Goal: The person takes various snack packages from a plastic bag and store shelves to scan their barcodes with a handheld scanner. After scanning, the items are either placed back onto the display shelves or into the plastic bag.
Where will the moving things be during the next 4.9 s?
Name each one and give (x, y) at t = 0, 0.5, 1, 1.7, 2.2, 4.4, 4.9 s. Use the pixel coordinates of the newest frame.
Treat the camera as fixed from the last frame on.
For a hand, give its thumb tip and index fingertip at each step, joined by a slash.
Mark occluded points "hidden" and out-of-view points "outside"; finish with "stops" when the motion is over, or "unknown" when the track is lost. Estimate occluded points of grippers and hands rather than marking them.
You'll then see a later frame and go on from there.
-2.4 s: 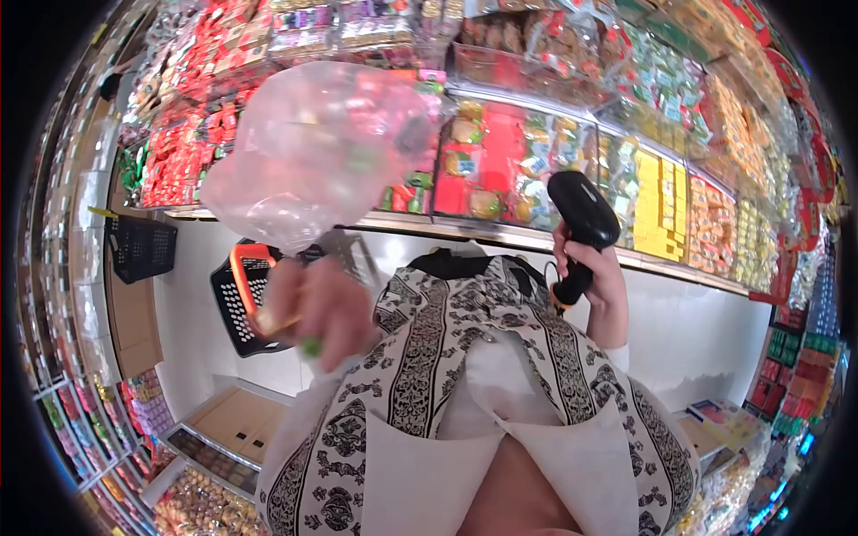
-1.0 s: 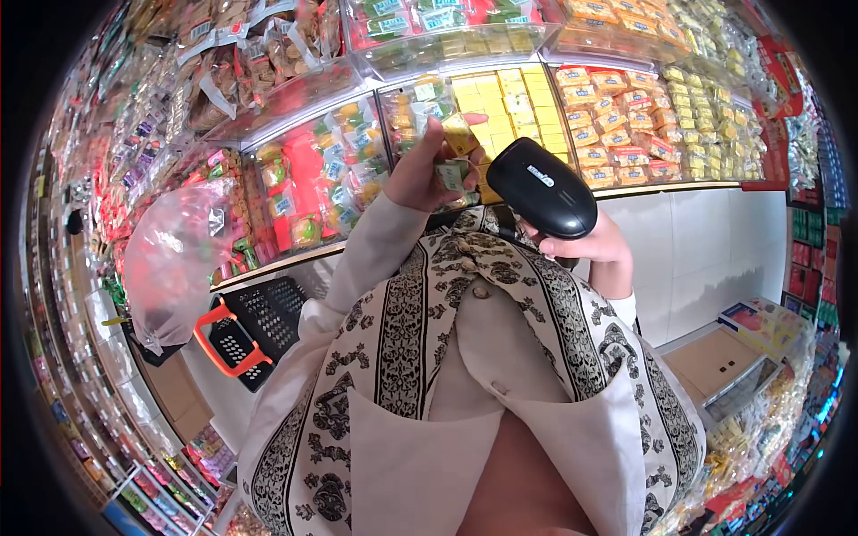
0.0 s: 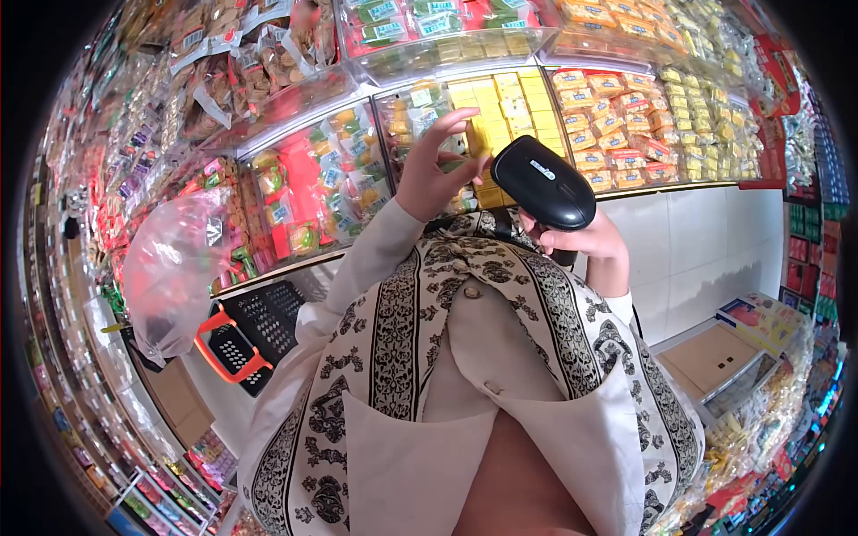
black handheld barcode scanner: (546, 188) (550, 188) (550, 189) (543, 197) (526, 206) (654, 195) (655, 197)
small yellow snack pack: (476, 142) (479, 147) (474, 141) (477, 153) (472, 148) hidden (546, 180)
left hand: (485, 162)/(476, 112) (485, 169)/(485, 138) (482, 163)/(480, 133) (473, 175)/(482, 127) (457, 166)/(483, 133) (534, 187)/(522, 172) (549, 190)/(536, 176)
right hand: (543, 244)/(530, 211) (547, 242)/(534, 211) (546, 245)/(531, 212) (542, 250)/(527, 219) (528, 260)/(517, 218) (644, 198)/(635, 182) unknown

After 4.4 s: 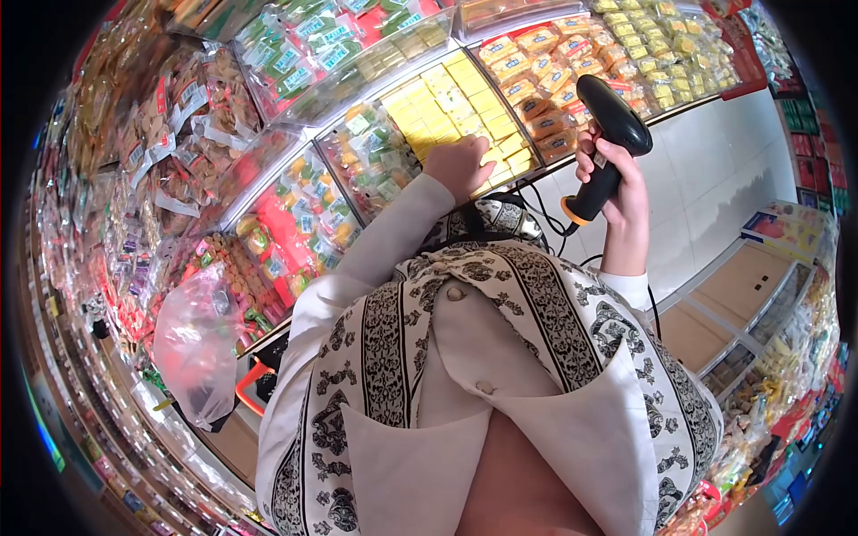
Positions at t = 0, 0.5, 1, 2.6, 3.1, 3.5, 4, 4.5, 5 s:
black handheld barcode scanner: (611, 134) (614, 136) (617, 138) hidden hidden (614, 140) (599, 139) (544, 151) (530, 158)
small yellow snack pack: hidden (504, 156) (498, 138) (505, 142) hidden hidden hidden hidden hidden
left hand: (497, 166)/(481, 155) (510, 165)/(494, 156) (502, 146)/(488, 136) (506, 152)/(496, 137) (493, 144)/(494, 146) (491, 151)/(490, 152) (459, 141)/(464, 118) (428, 124)/(456, 124) (450, 143)/(450, 109)

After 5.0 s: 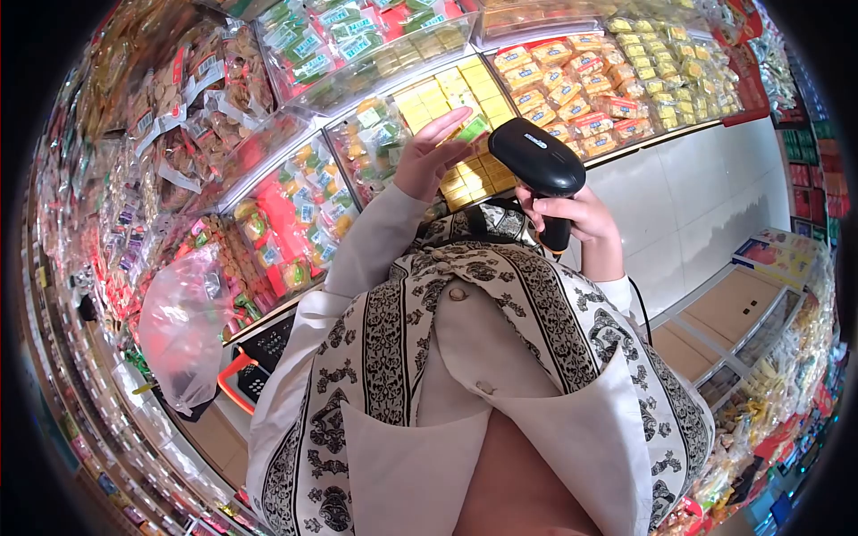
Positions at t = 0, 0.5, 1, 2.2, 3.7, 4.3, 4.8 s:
black handheld barcode scanner: (539, 163) (524, 175) (591, 158) (592, 157) (457, 180) (473, 151) (488, 171)
small green snack pack: (471, 130) (469, 129) (491, 165) (487, 174) hidden hidden hidden
translucent pink plastic bag: (182, 326) (182, 326) (182, 326) (182, 326) (191, 314) (263, 258) (289, 252)
left hand: (462, 143)/(465, 112) (458, 140)/(469, 116) (491, 176)/(485, 162) (494, 178)/(484, 164) (180, 354)/(178, 352) (265, 273)/(254, 261) (321, 231)/(315, 215)
right hand: (536, 210)/(522, 184) (527, 225)/(514, 193) (582, 178)/(569, 161) (585, 170)/(575, 159) (468, 215)/(447, 194) (479, 181)/(462, 164) (488, 199)/(473, 183)

